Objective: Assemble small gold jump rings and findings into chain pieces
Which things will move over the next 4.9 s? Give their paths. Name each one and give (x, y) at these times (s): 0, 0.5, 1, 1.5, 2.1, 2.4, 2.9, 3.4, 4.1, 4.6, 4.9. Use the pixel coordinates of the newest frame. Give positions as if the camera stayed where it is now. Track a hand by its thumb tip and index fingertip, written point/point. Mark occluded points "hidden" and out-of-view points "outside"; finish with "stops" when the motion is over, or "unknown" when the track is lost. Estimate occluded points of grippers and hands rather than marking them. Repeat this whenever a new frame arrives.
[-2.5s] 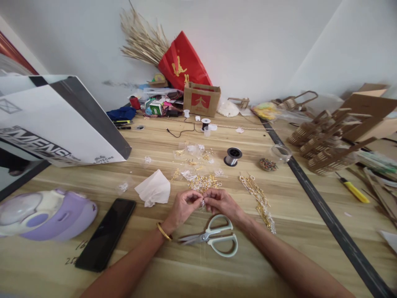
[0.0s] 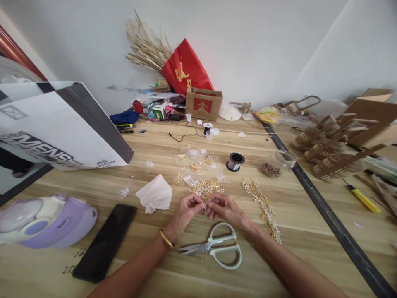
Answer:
left hand: (208, 206)/(204, 208) (207, 205)/(203, 207) (207, 206)/(204, 207) (207, 204)/(203, 206) (204, 201)/(202, 203) (203, 200)/(200, 202) (204, 202)/(202, 204) (204, 206)/(205, 208) (205, 207)/(206, 210) (205, 210)/(209, 212) (204, 211)/(207, 215)
right hand: (207, 203)/(208, 208) (207, 204)/(208, 209) (207, 204)/(208, 208) (208, 204)/(209, 207) (208, 208)/(210, 209) (209, 209)/(211, 210) (209, 209)/(209, 211) (211, 210)/(204, 209) (209, 207)/(206, 210) (208, 209)/(208, 214) (210, 210)/(209, 216)

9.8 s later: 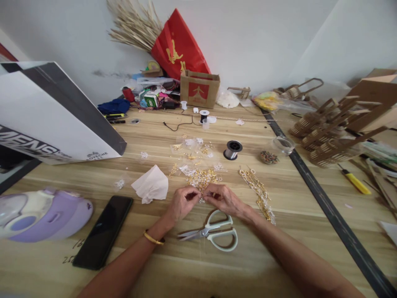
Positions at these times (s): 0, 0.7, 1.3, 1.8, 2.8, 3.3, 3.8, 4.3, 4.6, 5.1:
left hand: (199, 195)/(202, 199) (199, 191)/(200, 194) (198, 188)/(196, 194) (199, 192)/(198, 196) (199, 192)/(199, 196) (204, 188)/(202, 192) (206, 183)/(203, 187) (204, 181)/(203, 186) (205, 182)/(204, 188) (208, 186)/(208, 192)
right hand: (205, 199)/(204, 201) (207, 203)/(207, 206) (212, 196)/(212, 201) (203, 205)/(200, 186) (204, 196)/(204, 200) (209, 194)/(206, 196) (212, 193)/(209, 196) (211, 191)/(207, 192) (209, 191)/(207, 192) (206, 191)/(207, 194)

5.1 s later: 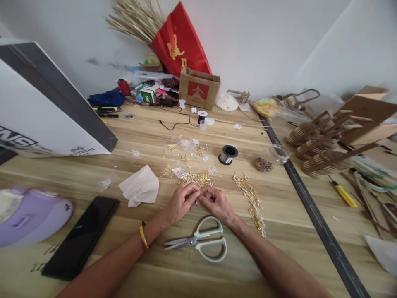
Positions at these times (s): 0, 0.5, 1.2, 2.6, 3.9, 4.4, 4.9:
left hand: (200, 192)/(200, 198) (201, 193)/(201, 195) (196, 199)/(203, 187) (198, 197)/(202, 191) (194, 195)/(198, 196) stops

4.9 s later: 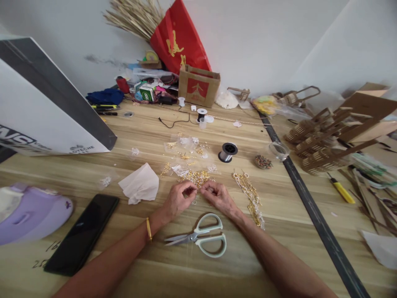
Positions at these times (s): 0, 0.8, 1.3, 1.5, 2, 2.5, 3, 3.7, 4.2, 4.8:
white-handled scissors: (196, 236) (196, 236) (196, 236) (196, 236) (202, 232) (212, 227) (213, 226) (198, 211) stops
small gold and white chain piece: (196, 197) (196, 198) (191, 196) (192, 196) (193, 196) (189, 195) (184, 194) (186, 195) stops
left hand: (194, 192)/(198, 193) (194, 192)/(197, 194) (193, 189)/(192, 190) (193, 190)/(192, 191) (196, 191)/(196, 192) (190, 191)/(190, 187) (185, 191)/(184, 190) (187, 193)/(184, 191) (188, 195)/(185, 193) (189, 196)/(186, 194)
right hand: (200, 191)/(202, 195) (202, 193)/(204, 198) (214, 206)/(208, 200) (210, 247)/(195, 233) (221, 247)/(200, 231) (230, 257)/(212, 226) (232, 246)/(211, 233) (204, 231)/(196, 219) (197, 231)/(196, 221) (196, 233)/(194, 218)

